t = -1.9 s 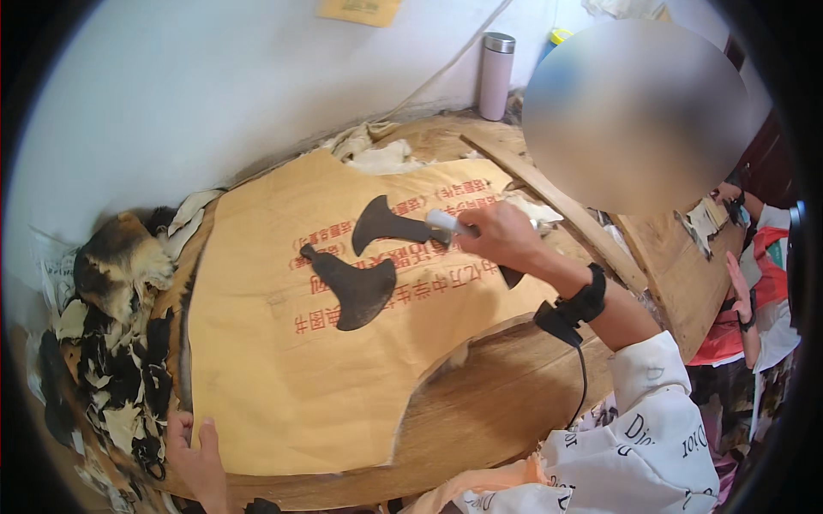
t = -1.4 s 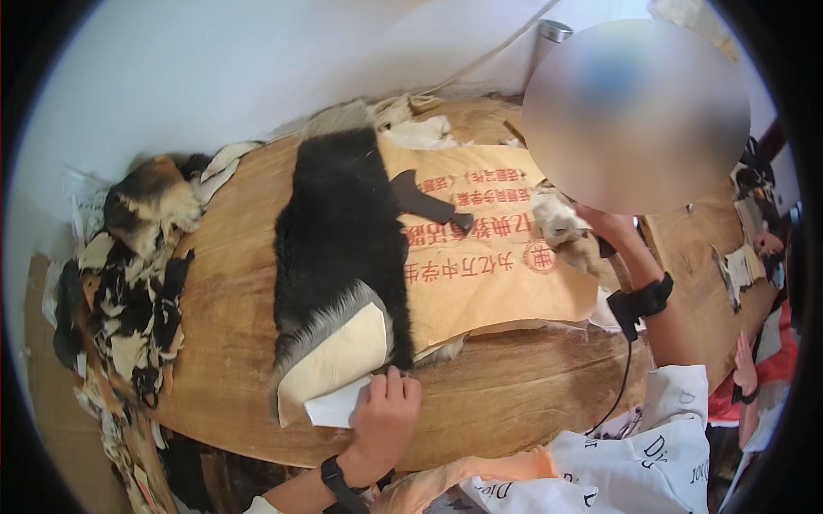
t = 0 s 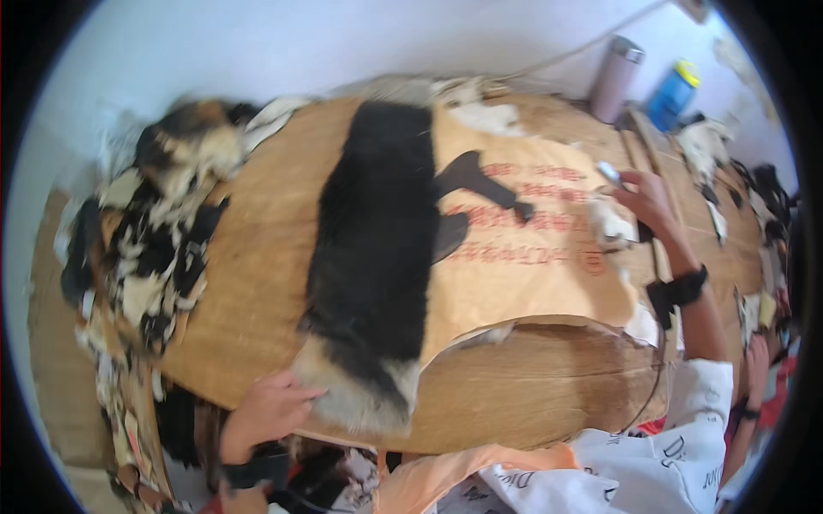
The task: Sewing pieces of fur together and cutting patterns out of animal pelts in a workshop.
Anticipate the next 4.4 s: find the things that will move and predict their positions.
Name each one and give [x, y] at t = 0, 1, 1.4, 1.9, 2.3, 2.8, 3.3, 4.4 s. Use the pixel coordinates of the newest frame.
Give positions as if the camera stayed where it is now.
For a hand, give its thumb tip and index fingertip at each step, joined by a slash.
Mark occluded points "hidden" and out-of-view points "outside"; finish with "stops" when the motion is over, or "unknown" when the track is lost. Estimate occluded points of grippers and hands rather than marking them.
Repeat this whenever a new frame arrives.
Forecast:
steel fur-cutting knife: [622, 190] [528, 155] [553, 204] [546, 224] [549, 218] [621, 213] [668, 243] [559, 267]
tan paper pattern with red print: [495, 251] [502, 247] [452, 273] [439, 254] [429, 252] [434, 254] [475, 240] [454, 253]
large black pelt with cream backing: [375, 238] [385, 213] [409, 155] [453, 131] [412, 127] [422, 125] [422, 125] [412, 130]
long curved wooden slat: [651, 167] [651, 167] [651, 167] [651, 167] [651, 167] [651, 167] [659, 214] [466, 235]
left hand: [306, 403]/[320, 389] [339, 259]/[331, 242] [326, 158]/[334, 148] [372, 111]/[380, 98] [320, 232]/[326, 230] [337, 297]/[349, 303] [410, 278]/[415, 232] [388, 363]/[382, 310]
right hand: [616, 192]/[616, 181] [516, 161]/[527, 157] [540, 206]/[552, 211] [534, 218]/[545, 227] [535, 211]/[550, 224] [609, 213]/[618, 208] [661, 243]/[670, 234] [554, 279]/[546, 257]

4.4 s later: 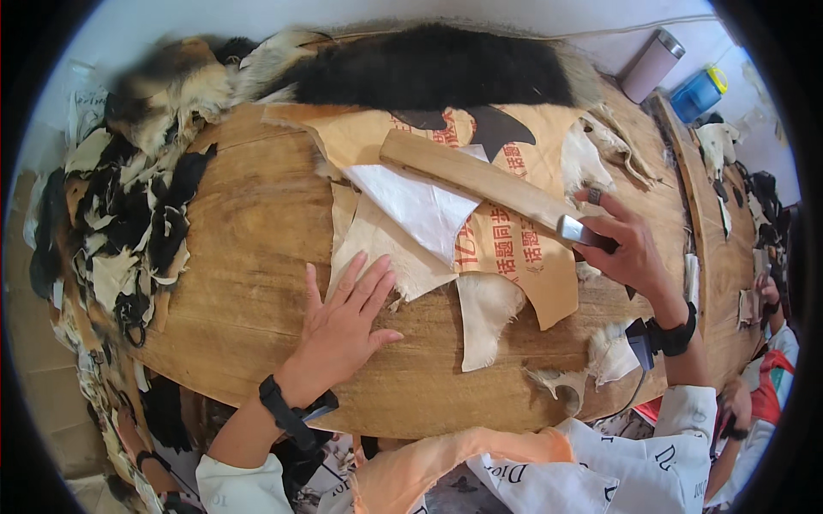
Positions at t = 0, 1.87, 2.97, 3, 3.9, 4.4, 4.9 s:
steel fur-cutting knife: [592, 238] [426, 258] [414, 241] [411, 239] [423, 244] [418, 242] [423, 209]
large black pelt with cream backing: [431, 71] [436, 76] [440, 77] [442, 79] [436, 78] [435, 81] [411, 86]
long curved wooden slat: [508, 190] [532, 200] stops
small fur offcut: hidden [392, 298] [367, 290] [367, 293] [421, 360] stops
left hand: [395, 337]/[390, 276] [392, 341]/[389, 330] [362, 283]/[366, 282] [359, 283]/[363, 282] [373, 288]/[380, 274] [369, 283]/[373, 272] [348, 272]/[357, 255]
right hand: [585, 250]/[579, 225] [415, 288]/[406, 282] [400, 272]/[392, 267] [399, 271]/[392, 266] [403, 271]/[398, 267] [394, 269]/[397, 267] [374, 248]/[381, 243]

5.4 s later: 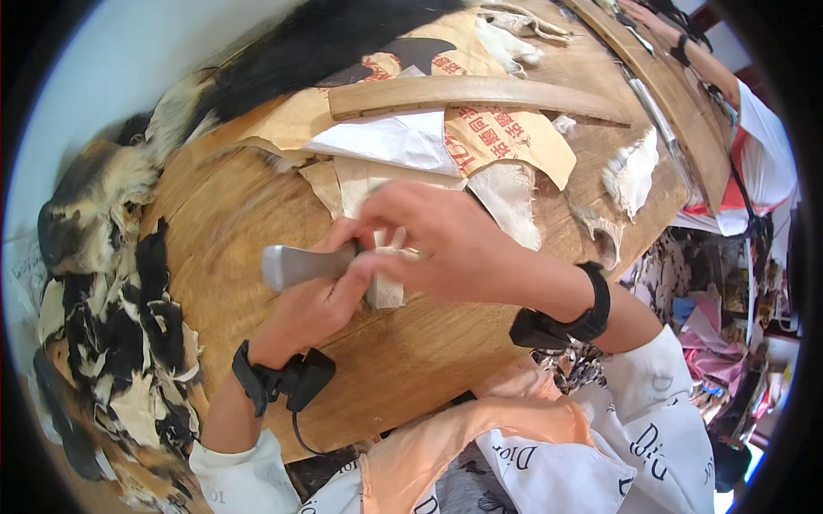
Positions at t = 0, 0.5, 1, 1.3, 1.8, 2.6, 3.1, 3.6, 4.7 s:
steel fur-cutting knife: [328, 265] [342, 248] [347, 241] [346, 245] [341, 287] [338, 279] [353, 270] [359, 291] [543, 197]
large black pelt with cream backing: [321, 49] [315, 48] [314, 47] [308, 48] [302, 46] [313, 43] stops
left hand: [373, 269]/[375, 250] [375, 251]/[381, 246] [389, 250]/[386, 238] [393, 249]/[384, 239] [377, 299]/[372, 299] [372, 278]/[375, 285] [398, 287]/[389, 278] [398, 303]/[385, 300] [559, 217]/[555, 207]
right hand: [373, 258]/[380, 226] [418, 228]/[423, 223] [423, 230]/[418, 225] [422, 227]/[416, 224] [427, 235]/[424, 231] [413, 249]/[415, 236] [434, 269]/[411, 269] [439, 252]/[424, 247] [564, 232]/[567, 178]

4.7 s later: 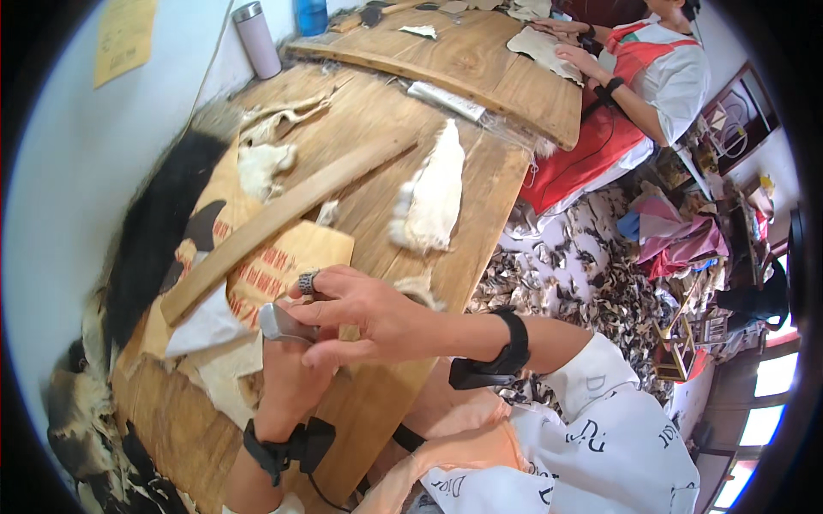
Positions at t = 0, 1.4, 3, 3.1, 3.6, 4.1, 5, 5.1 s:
steel fur-cutting knife: [293, 329] [403, 198] [212, 333] [202, 331] [262, 428] [276, 418] [271, 419] [268, 419]
tapered white fur piece: [432, 193] [368, 217] [279, 412] [272, 417] [285, 469] [304, 364] [298, 369] [297, 369]
left hand: [331, 326]/[328, 316] [364, 256]/[376, 236] [272, 449]/[277, 459] [266, 449]/[262, 453] [285, 395]/[266, 387] [273, 390]/[269, 393] [272, 381]/[268, 392] [270, 381]/[266, 393]
right hand: [321, 349]/[295, 306] [422, 222]/[415, 206] [218, 344]/[220, 331] [212, 345]/[212, 332] [266, 411]/[243, 400] [252, 363]/[242, 357] [250, 361]/[247, 363] [251, 362]/[248, 364]

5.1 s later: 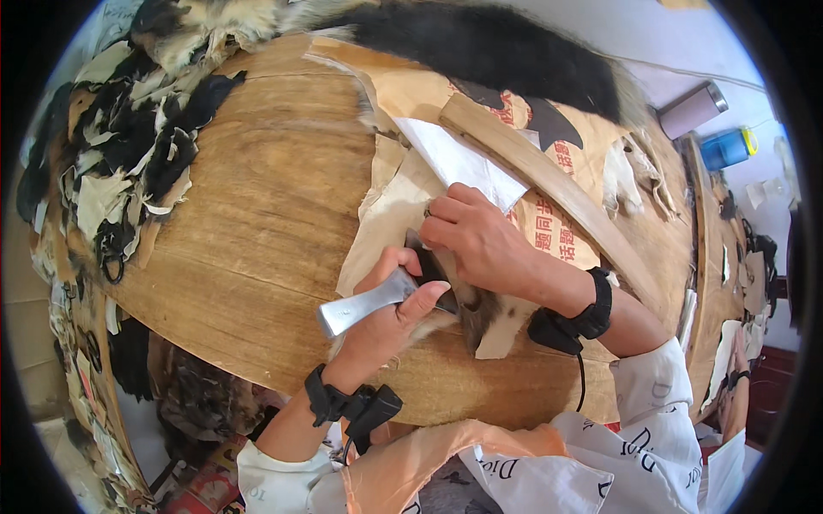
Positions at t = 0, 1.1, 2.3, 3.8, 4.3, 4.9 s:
steel fur-cutting knife: [388, 294] [400, 290] [603, 298] hidden [635, 333] [635, 333]
tapered white fur piece: [463, 308] [518, 309] [441, 300] [396, 318] stops
sewing needle with thread: hidden hidden hidden [680, 258] [698, 271] [447, 265]
left hand: [448, 291]/[419, 279] [460, 305]/[434, 293] [466, 251]/[472, 234] [360, 263]/[365, 271] [269, 87]/[260, 72] [414, 257]/[414, 243]
right hand: [447, 246]/[443, 243] [544, 351]/[547, 351] [614, 317]/[623, 305] [683, 266]/[682, 249] [699, 280]/[694, 265] [461, 281]/[457, 272]

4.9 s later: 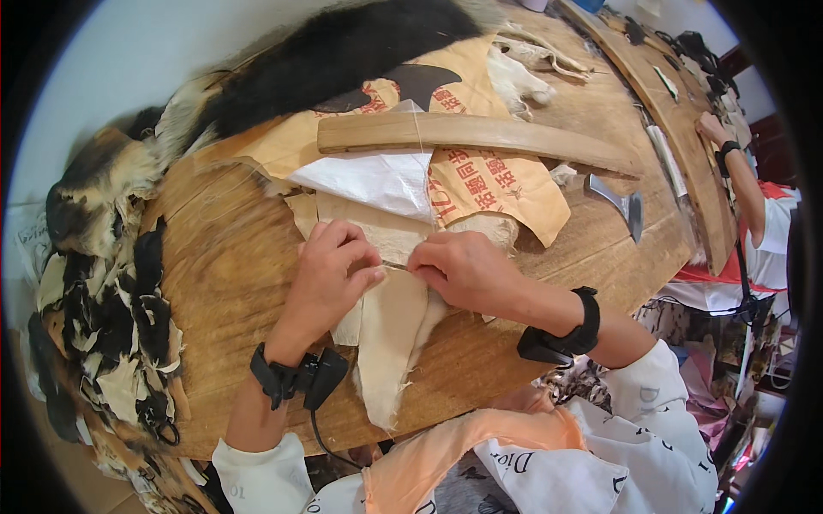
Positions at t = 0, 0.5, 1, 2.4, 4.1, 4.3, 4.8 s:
sewing needle with thread: [409, 263] [405, 253] [398, 259] [397, 239] [555, 101] hidden [408, 249]
left hand: [379, 276]/[371, 264] [378, 273]/[378, 247] [380, 268]/[380, 256] [382, 259]/[385, 252] [384, 257]/[384, 253] [385, 256]/[386, 253] [384, 265]/[391, 250]
right hand: [430, 269]/[422, 263] [406, 268]/[407, 254] [411, 270]/[413, 257] [410, 241]/[413, 239] [566, 116]/[556, 98] unknown

